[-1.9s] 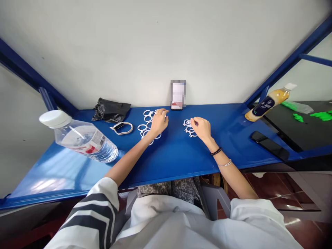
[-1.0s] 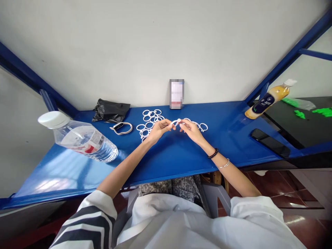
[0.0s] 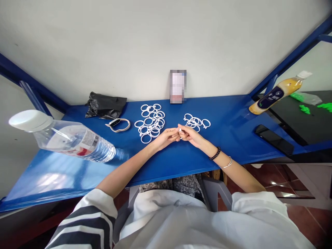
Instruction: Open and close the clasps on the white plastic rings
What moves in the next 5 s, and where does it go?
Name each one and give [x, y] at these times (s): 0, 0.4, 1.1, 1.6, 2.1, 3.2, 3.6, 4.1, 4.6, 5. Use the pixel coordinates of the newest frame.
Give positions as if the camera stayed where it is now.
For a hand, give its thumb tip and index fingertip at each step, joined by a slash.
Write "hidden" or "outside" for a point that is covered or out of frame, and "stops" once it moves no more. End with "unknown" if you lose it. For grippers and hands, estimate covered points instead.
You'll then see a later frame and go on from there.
white plastic ring: [178, 132] [178, 127] [192, 121] hidden hidden hidden hidden hidden hidden hidden
white plastic ring: [161, 114] [161, 114] [163, 121] [177, 124] [179, 124] [182, 121] [188, 119] hidden hidden hidden
white plastic ring: [157, 107] [157, 107] [157, 107] [157, 107] [157, 107] [157, 107] [157, 107] [155, 108] [172, 123] [177, 129]
left hand: [180, 128]/[172, 137] [178, 123]/[179, 129] [166, 125]/[166, 125] [177, 123]/[176, 126] [175, 123]/[176, 126] [175, 125]/[178, 124] [157, 115]/[162, 110] [154, 110]/[158, 111] [177, 121]/[175, 123] [178, 124]/[176, 129]
right hand: [177, 124]/[185, 134] [182, 122]/[181, 130] [190, 118]/[191, 122] [180, 126]/[179, 127] [183, 124]/[183, 125] [184, 121]/[186, 126] [188, 119]/[186, 121] unknown

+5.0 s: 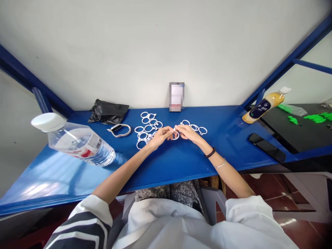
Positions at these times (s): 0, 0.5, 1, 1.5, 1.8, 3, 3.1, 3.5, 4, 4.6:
white plastic ring: [175, 134] [175, 133] [175, 133] [186, 123] hidden hidden hidden hidden hidden hidden
white plastic ring: [145, 115] [145, 115] [145, 115] [145, 115] [143, 114] [175, 132] [175, 132] [174, 135] [176, 135] [178, 128]
white plastic ring: hidden hidden hidden hidden hidden [173, 138] [174, 141] [175, 149] stops
left hand: [176, 130]/[174, 135] [177, 131]/[174, 135] [176, 131]/[175, 135] [161, 120]/[164, 118] [144, 118]/[148, 117] [179, 138]/[175, 136] [178, 135]/[175, 136] [177, 132]/[173, 140] [176, 134]/[170, 140] [176, 130]/[176, 136]
right hand: [174, 125]/[177, 134] [176, 128]/[179, 136] [176, 127]/[185, 134] [188, 120]/[192, 129] [191, 123]/[194, 129] [175, 135]/[174, 133] [175, 134]/[176, 135] [174, 134]/[175, 138] [179, 133]/[178, 137] [182, 126]/[183, 133]

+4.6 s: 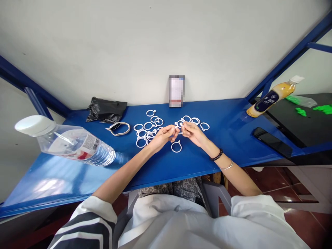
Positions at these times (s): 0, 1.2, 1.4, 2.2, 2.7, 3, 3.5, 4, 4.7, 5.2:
white plastic ring: [176, 147] [177, 139] [178, 138] [181, 125] [191, 123] hidden hidden hidden hidden hidden
white plastic ring: [150, 113] [150, 113] [150, 113] [150, 113] [150, 113] [150, 113] [154, 122] [175, 131] [179, 138] [190, 121]
left hand: [176, 128]/[177, 134] [180, 135]/[176, 142] [181, 138]/[174, 146] [170, 124]/[172, 125] [155, 121]/[157, 119] [157, 123]/[158, 121] [155, 120]/[158, 121] [174, 129]/[174, 127] [178, 134]/[171, 139] [173, 133]/[180, 123]
right hand: [183, 123]/[184, 130] [177, 136]/[178, 139] [179, 138]/[178, 141] [182, 125]/[183, 129] [191, 120]/[190, 124] [188, 123]/[188, 126] [184, 125]/[183, 130] [179, 129]/[178, 130] [181, 132]/[181, 135] [193, 117]/[192, 121]

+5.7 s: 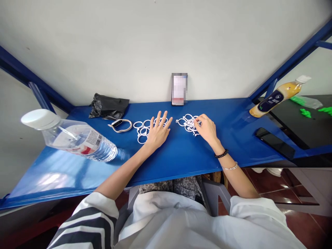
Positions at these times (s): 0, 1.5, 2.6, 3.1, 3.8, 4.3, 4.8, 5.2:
white plastic ring: hidden [179, 131] [186, 130] [195, 122] hidden hidden hidden hidden
white plastic ring: hidden hidden [180, 139] [171, 131] [175, 131] [180, 132] stops
left hand: [169, 129]/[173, 119] [180, 133]/[180, 136] [182, 132]/[177, 139] [172, 127]/[173, 119] [173, 129]/[174, 123] [183, 134]/[180, 137] [180, 133]/[179, 138] [178, 133]/[175, 138]
right hand: [195, 121]/[194, 123] [179, 131]/[178, 128] [188, 123]/[195, 134] [195, 118]/[194, 121] [179, 136]/[177, 136] [181, 130]/[180, 131] [182, 132]/[180, 137] [187, 132]/[189, 137]

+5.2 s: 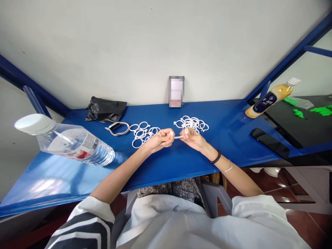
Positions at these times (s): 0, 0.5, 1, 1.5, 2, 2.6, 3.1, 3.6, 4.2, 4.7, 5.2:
white plastic ring: [179, 136] [188, 125] [190, 124] hidden hidden hidden hidden hidden hidden hidden hidden
white plastic ring: hidden hidden hidden [156, 129] [169, 128] [175, 135] [174, 132] [177, 141] [179, 137] [187, 126] [191, 123]
white plastic ring: hidden hidden hidden hidden [170, 133] [177, 137] [187, 137] [186, 143] [191, 141] [195, 131] [195, 130]
left hand: [175, 136]/[173, 140] [164, 118]/[175, 115] [166, 125]/[168, 116] [159, 133]/[160, 129] [172, 127]/[169, 123] [176, 130]/[173, 136] [173, 129]/[173, 131] [180, 135]/[178, 145] [178, 135]/[171, 142] [172, 126]/[177, 125] [173, 130]/[174, 129]
right hand: [185, 134]/[186, 139] [192, 119]/[189, 124] [190, 123]/[189, 126] [188, 124]/[187, 126] [176, 139]/[173, 128] [176, 134]/[177, 138] [179, 131]/[177, 130] [177, 139]/[178, 141] [182, 132]/[184, 138] [189, 121]/[187, 126] [192, 123]/[189, 123]

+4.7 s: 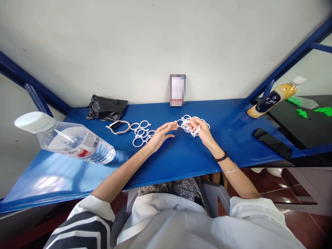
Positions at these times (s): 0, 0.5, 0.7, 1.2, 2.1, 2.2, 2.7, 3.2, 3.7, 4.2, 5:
white plastic ring: [196, 130] [196, 129] [191, 134] [177, 133] [180, 137] [181, 137] [181, 130] [192, 123] hidden hidden hidden
white plastic ring: [144, 124] [144, 124] [144, 124] [144, 124] [144, 124] [144, 124] [144, 124] [144, 125] [163, 124] [176, 137] [178, 138]
left hand: [173, 125]/[178, 124] [174, 129]/[175, 128] [180, 134]/[180, 134] [180, 133]/[179, 137] [182, 135]/[176, 143] [182, 136]/[175, 143] [177, 129]/[179, 131] [149, 125]/[148, 126] [167, 124]/[165, 126] [179, 135]/[177, 139] [176, 134]/[173, 140]
right hand: [190, 120]/[187, 125] [192, 122]/[190, 123] [186, 127]/[182, 126] [180, 133]/[177, 132] [183, 132]/[182, 138] [183, 132]/[184, 138] [185, 128]/[184, 131] [192, 121]/[192, 122] [189, 123]/[187, 123] [176, 135]/[182, 141] [183, 136]/[184, 141]

